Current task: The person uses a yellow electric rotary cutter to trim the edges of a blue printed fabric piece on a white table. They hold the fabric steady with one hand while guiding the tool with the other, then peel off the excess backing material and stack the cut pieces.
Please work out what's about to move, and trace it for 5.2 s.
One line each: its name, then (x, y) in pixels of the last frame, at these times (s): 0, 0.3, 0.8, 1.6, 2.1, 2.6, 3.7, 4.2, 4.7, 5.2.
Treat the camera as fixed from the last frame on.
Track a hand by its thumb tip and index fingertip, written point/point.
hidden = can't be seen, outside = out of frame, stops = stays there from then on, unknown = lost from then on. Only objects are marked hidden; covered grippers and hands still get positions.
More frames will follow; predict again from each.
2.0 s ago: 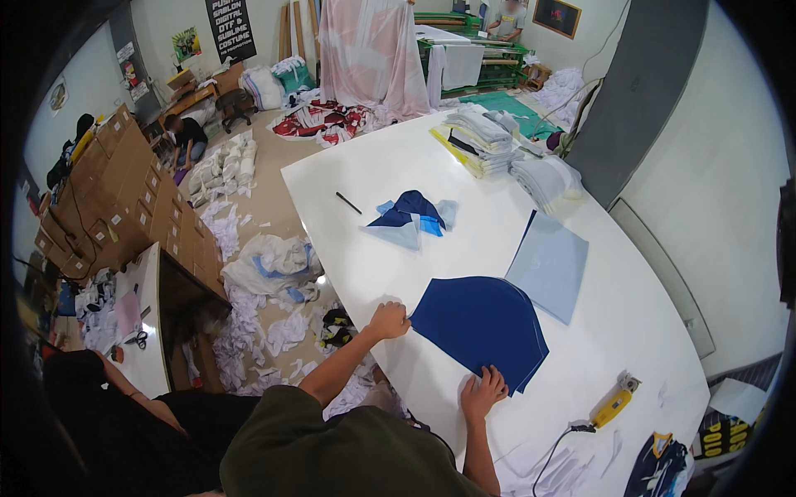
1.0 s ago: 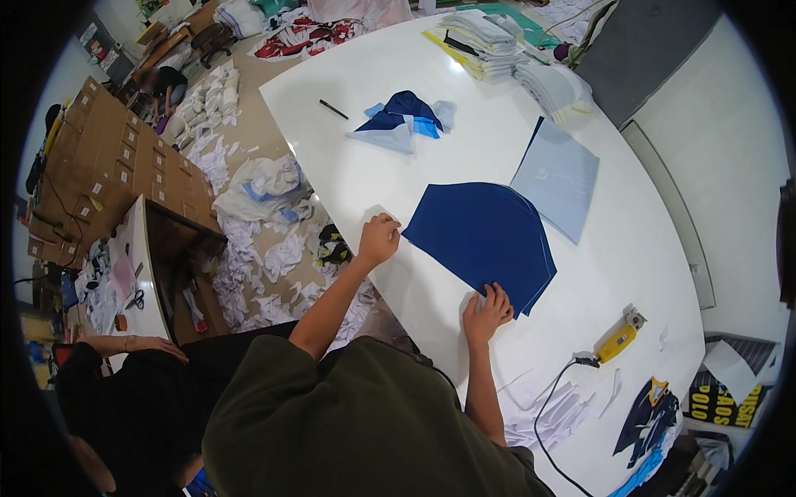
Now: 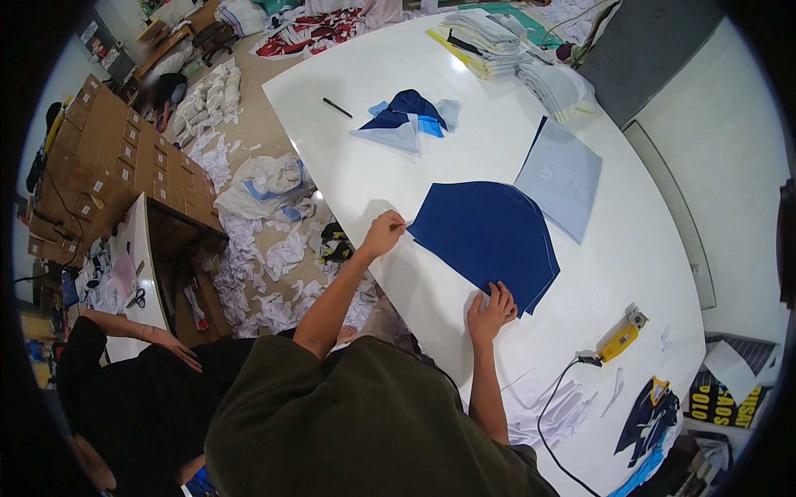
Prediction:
yellow electric rotary cutter: (621, 338) (621, 338) (621, 338) (621, 338) (621, 338) (615, 343) (384, 265) (384, 259) (388, 256) (393, 254)
left hand: (403, 228)/(401, 223) (405, 227)/(403, 223) (410, 226)/(402, 223) (414, 234)/(410, 229) (430, 195)/(432, 174) (430, 195)/(435, 177) (435, 222)/(474, 220) unknown
right hand: (482, 296)/(493, 286) (483, 296)/(494, 286) (484, 296)/(495, 286) (493, 309)/(507, 302) (607, 348)/(614, 361) (616, 344)/(606, 347) (355, 283)/(381, 299) (357, 271)/(378, 290) (361, 268)/(382, 285) (366, 265)/(387, 283)

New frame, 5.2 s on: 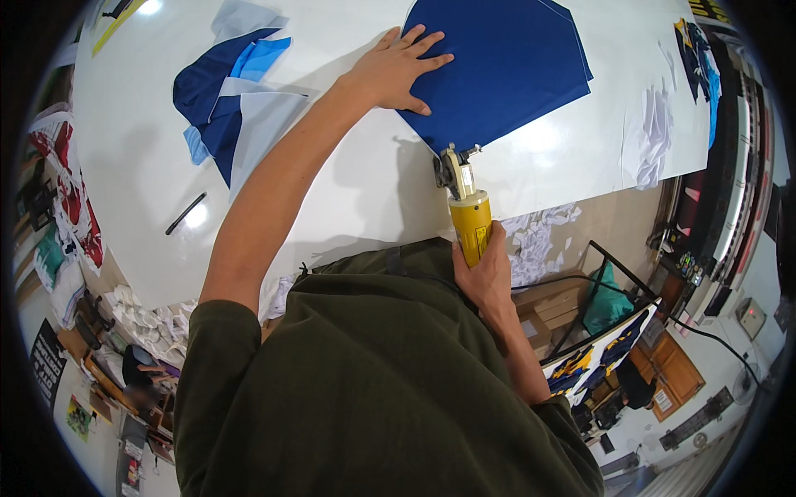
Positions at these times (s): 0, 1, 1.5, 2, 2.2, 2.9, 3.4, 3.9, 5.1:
yellow electric rotary cutter: (469, 211) (576, 200) (636, 93) (644, 70) (656, 76) stops
dark blue sleeve-shaped fabric: (491, 65) (491, 65) (491, 65) (491, 65) (491, 65) (500, 53) (503, 54) (505, 53) (539, 66)
right hand: (458, 244)/(488, 224) (561, 214)/(569, 203) (628, 91)/(624, 95) (630, 62)/(639, 68) (581, 59)/(592, 53) (572, 67)/(575, 61) (576, 64)/(575, 57) (577, 62)/(577, 55) (607, 71)/(603, 59)

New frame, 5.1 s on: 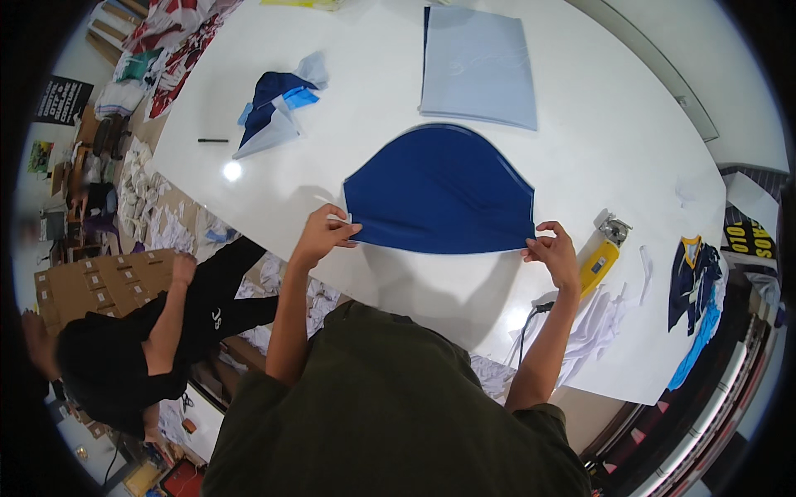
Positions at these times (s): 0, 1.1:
right hand: (533, 237)/(540, 228) (527, 257)/(531, 257)

